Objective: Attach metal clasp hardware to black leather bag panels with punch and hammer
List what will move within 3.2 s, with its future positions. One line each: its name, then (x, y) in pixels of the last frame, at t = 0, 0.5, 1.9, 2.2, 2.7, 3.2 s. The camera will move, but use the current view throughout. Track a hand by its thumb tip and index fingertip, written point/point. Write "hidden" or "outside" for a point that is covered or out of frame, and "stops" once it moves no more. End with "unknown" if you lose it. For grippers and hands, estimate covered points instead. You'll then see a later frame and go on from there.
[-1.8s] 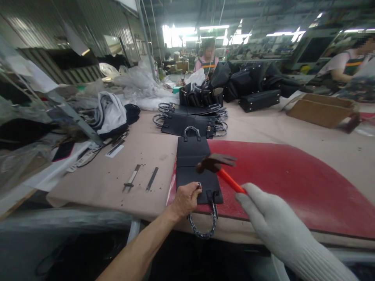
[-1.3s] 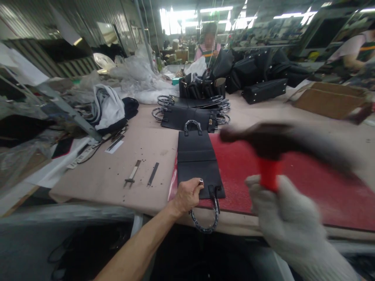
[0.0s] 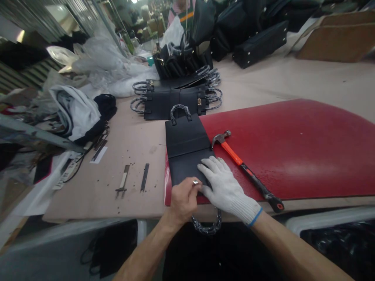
black leather bag panel with handles: (190, 154) (190, 154) (190, 157) (190, 156) (189, 155) (184, 164)
slim round metal hole punch: (196, 184) (154, 170) (155, 176) stops
left hand: (197, 183)/(202, 186) (154, 171)/(154, 171) (162, 197)/(164, 201) (149, 185)/(151, 185) (144, 174)/(142, 177) (153, 187)/(154, 188)
right hand: (203, 184)/(199, 167) (208, 187)/(199, 166) (219, 206)/(206, 183) (217, 202)/(206, 183) (213, 198)/(204, 183) (225, 218)/(204, 195)

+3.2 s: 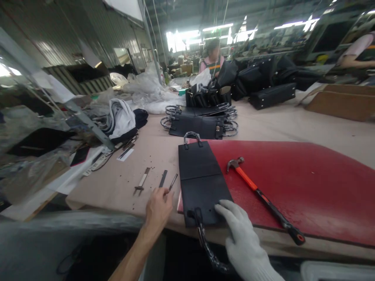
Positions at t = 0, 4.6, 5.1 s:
claw hammer with orange and black handle: (257, 192) (277, 176) (288, 188)
black leather bag panel with handles: (202, 178) (208, 160) (214, 170)
left hand: (170, 193)/(170, 195) (223, 193)/(221, 193) (220, 229)/(217, 230)
right hand: (236, 240)/(218, 210) (274, 179)/(274, 175) (270, 178)/(274, 176)

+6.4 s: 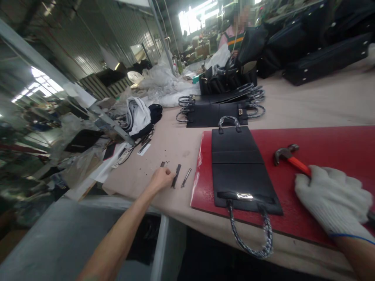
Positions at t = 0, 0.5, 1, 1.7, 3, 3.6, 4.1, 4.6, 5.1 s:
claw hammer with orange and black handle: (322, 181) (328, 189) (329, 189) (326, 186) stops
two-pronged metal punch: (162, 167) (162, 167) (161, 170) (203, 173) (206, 182) (208, 189) (213, 194) (211, 190) (210, 194)
left hand: (173, 173)/(170, 175) (165, 171)/(160, 171) (165, 176)/(159, 176) (211, 183)/(208, 179) (212, 190)/(213, 186) (215, 195)/(216, 192) (216, 197)/(220, 198) stops
right hand: (303, 168)/(311, 171) (302, 172)/(311, 171) (301, 170)/(312, 171) (277, 183)/(280, 167) (250, 198)/(237, 191) stops

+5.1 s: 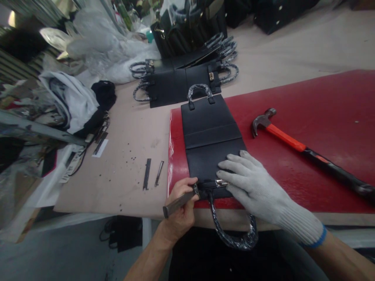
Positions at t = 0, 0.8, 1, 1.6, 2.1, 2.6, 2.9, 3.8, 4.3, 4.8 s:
two-pronged metal punch: (181, 201) (180, 188) (182, 192) (180, 192) (183, 193) (184, 196) (185, 192) (186, 193) (187, 188) (194, 185)
left hand: (192, 194)/(196, 197) (193, 188)/(194, 188) (194, 189)/(195, 190) (194, 190)/(194, 189) (195, 190)/(196, 193) (195, 190)/(198, 192) (195, 189)/(198, 190) (195, 189)/(199, 190) (196, 188)/(199, 186) (198, 189)/(202, 185)

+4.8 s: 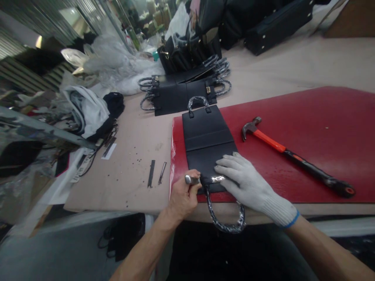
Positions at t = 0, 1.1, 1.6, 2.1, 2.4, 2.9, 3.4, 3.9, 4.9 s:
claw hammer with orange and black handle: (285, 151) (311, 157) (312, 211) (298, 177) (295, 170) (285, 167) stops
black leather bag panel with handles: (210, 147) (210, 147) (210, 147) (210, 147) (210, 147) (210, 147) (201, 152) (203, 154) (204, 159)
two-pronged metal punch: (192, 180) (198, 177) (199, 174) (199, 176) (199, 177) (192, 185) (194, 174) (198, 175) (203, 174)
left hand: (196, 184)/(199, 179) (198, 184)/(202, 182) (198, 184)/(202, 181) (199, 184)/(203, 181) (198, 183)/(203, 180) (195, 184)/(198, 181) (203, 179)/(205, 175) (207, 182)/(209, 179) (217, 181)/(215, 180)
right hand: (224, 177)/(216, 170) (297, 183)/(281, 181) (309, 242)/(301, 230) unknown

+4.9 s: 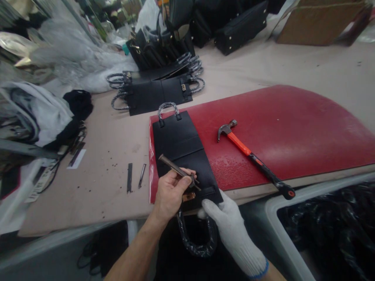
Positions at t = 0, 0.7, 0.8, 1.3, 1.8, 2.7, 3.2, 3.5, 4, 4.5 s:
black leather bag panel with handles: (182, 156) (172, 157) (171, 157) (169, 157) (168, 156) (163, 154) stops
two-pronged metal punch: (179, 171) (168, 172) (168, 173) (169, 170) (166, 169) (169, 169) (159, 167) (157, 167) (158, 164) (156, 167)
left hand: (191, 176)/(191, 175) (179, 176)/(181, 175) (180, 177)/(181, 175) (180, 174)/(181, 173) (174, 172)/(177, 172) (178, 173)/(180, 172) (168, 170)/(171, 171) (167, 171)/(171, 171) (167, 165)/(170, 168) (168, 172)/(170, 172)
right hand: (203, 198)/(202, 203) (193, 199)/(192, 202) (192, 198)/(190, 201) (191, 197)/(190, 201) (190, 201)/(187, 195) (186, 188)/(186, 189) (181, 192)/(179, 191) (180, 190)/(176, 187) (182, 192)/(179, 190) (183, 193)/(177, 189)

